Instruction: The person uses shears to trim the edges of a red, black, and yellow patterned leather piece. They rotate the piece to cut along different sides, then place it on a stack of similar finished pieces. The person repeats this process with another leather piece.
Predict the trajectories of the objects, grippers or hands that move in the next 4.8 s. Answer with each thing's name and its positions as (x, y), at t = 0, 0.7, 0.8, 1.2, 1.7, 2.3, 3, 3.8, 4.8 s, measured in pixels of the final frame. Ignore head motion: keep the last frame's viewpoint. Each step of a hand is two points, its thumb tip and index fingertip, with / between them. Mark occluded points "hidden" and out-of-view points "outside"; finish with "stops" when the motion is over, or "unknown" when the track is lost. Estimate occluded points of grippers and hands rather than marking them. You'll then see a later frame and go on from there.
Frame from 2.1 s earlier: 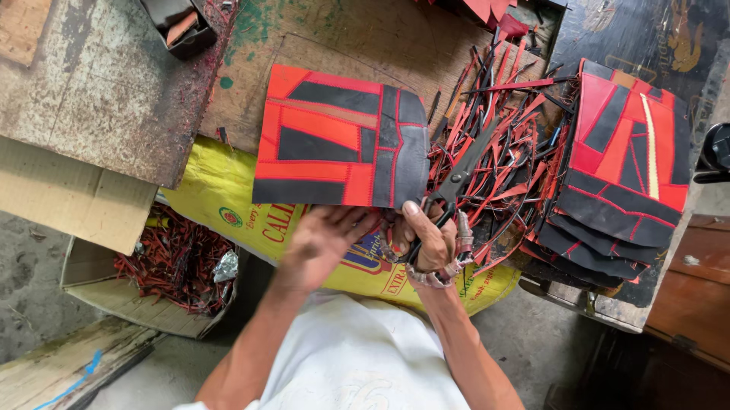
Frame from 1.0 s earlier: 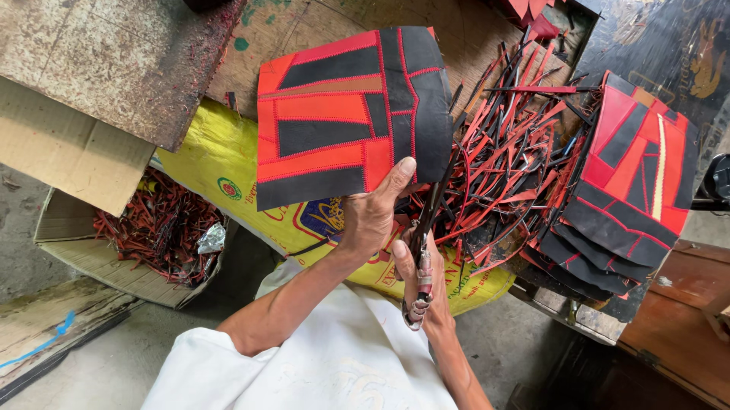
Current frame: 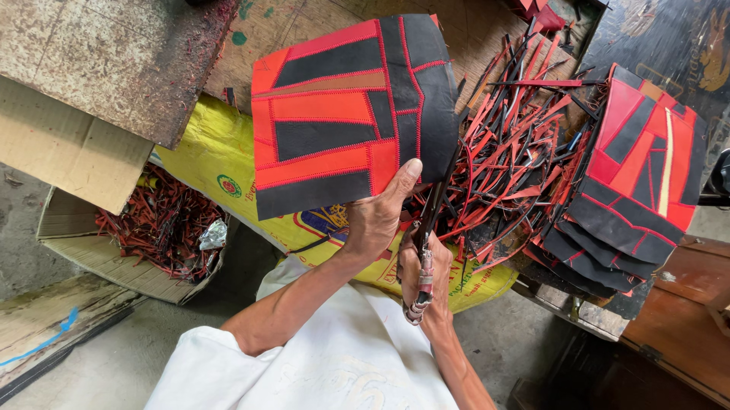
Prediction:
red and black patchwork leather piece: (355, 114) (356, 115) (355, 115) (352, 125) (347, 117) (351, 133) (356, 133) (360, 145) (363, 152)
black shears with wrapped handles: (427, 228) (427, 230) (427, 231) (425, 234) (425, 239) (432, 241) (431, 245) (434, 253) (437, 253)
left hand: (416, 169)/(415, 164) (414, 168)/(414, 160) (413, 168)/(413, 161) (413, 178)/(412, 175) (409, 180)/(409, 181) (409, 200)/(408, 202) (406, 197)/(409, 204) (400, 218)/(406, 218) (399, 222)/(403, 220)
right hand: (408, 246)/(406, 250) (407, 249)/(406, 257) (407, 250)/(406, 259) (406, 253)/(404, 264) (403, 252)/(402, 263) (410, 248)/(410, 256) (411, 257)/(409, 269) (414, 257)/(409, 265) (418, 260)/(412, 271)

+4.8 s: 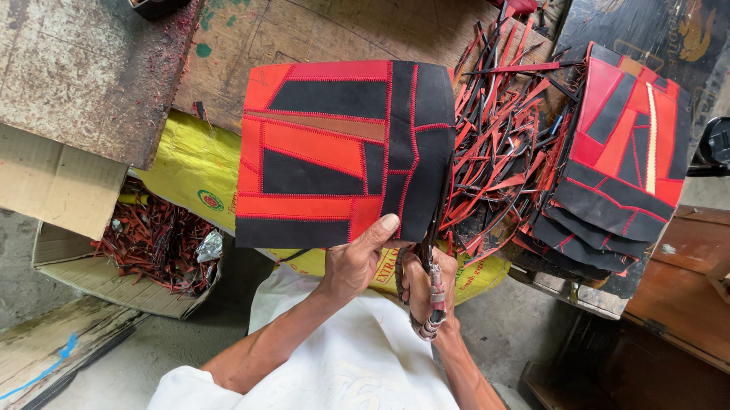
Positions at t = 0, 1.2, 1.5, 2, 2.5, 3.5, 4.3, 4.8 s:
red and black patchwork leather piece: (344, 155) (360, 161) (358, 158) (359, 162) (362, 171) (364, 174) (362, 174) (367, 187)
black shears with wrapped handles: (430, 248) (438, 245) (439, 246) (436, 249) (442, 238) (444, 240) (443, 241) (450, 239)
left hand: (389, 221)/(392, 219) (373, 229)/(389, 222) (369, 231)/(385, 225) (366, 229)/(380, 224) (369, 233)/(385, 227) (367, 235)/(381, 225) (367, 238)/(382, 233) (370, 245)/(384, 239)
right hand: (412, 257)/(407, 268) (413, 245)/(413, 255) (417, 251)/(415, 264) (416, 258)/(413, 275) (420, 249)/(417, 257) (425, 253)/(422, 264) (425, 248)/(423, 261) (431, 240)/(427, 255)

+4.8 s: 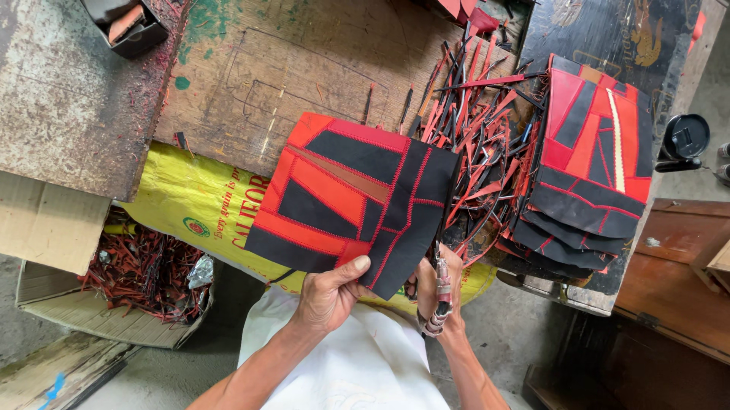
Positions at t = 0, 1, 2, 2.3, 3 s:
red and black patchwork leather piece: (352, 203) (324, 156) (300, 96) (322, 104) (340, 120)
black shears with wrapped handles: (438, 248) (459, 221) (432, 246) (404, 266) (406, 244)
left hand: (359, 259)/(374, 252) (340, 285)/(352, 266) (349, 138)/(346, 116) (368, 152)/(361, 122) (388, 165)/(377, 140)
right hand: (419, 250)/(417, 265) (436, 229)/(436, 248) (406, 257)/(413, 279) (387, 286)/(390, 290) (380, 253)/(388, 262)

